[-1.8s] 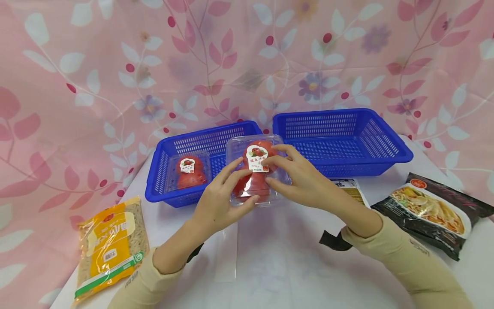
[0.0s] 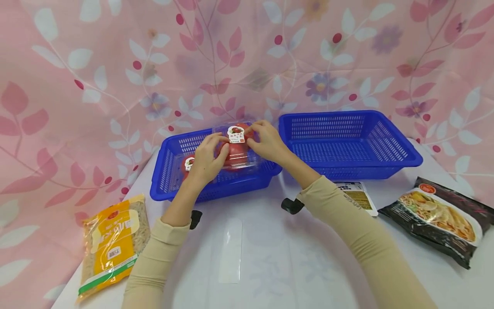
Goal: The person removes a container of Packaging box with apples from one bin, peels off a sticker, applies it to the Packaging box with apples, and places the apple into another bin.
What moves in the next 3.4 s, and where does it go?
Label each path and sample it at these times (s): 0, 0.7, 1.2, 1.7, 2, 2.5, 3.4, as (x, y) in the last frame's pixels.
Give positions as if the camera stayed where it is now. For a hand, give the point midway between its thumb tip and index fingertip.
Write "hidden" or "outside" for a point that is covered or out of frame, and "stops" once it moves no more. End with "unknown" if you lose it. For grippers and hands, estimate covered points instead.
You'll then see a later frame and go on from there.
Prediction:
clear plastic box of red apples: (237, 149) (239, 157) (240, 160) (240, 163) stops
left hand: (227, 143) (227, 148) (229, 152) (230, 156) stops
right hand: (246, 137) (245, 145) (246, 148) (245, 152) (244, 156) (241, 160) (239, 156)

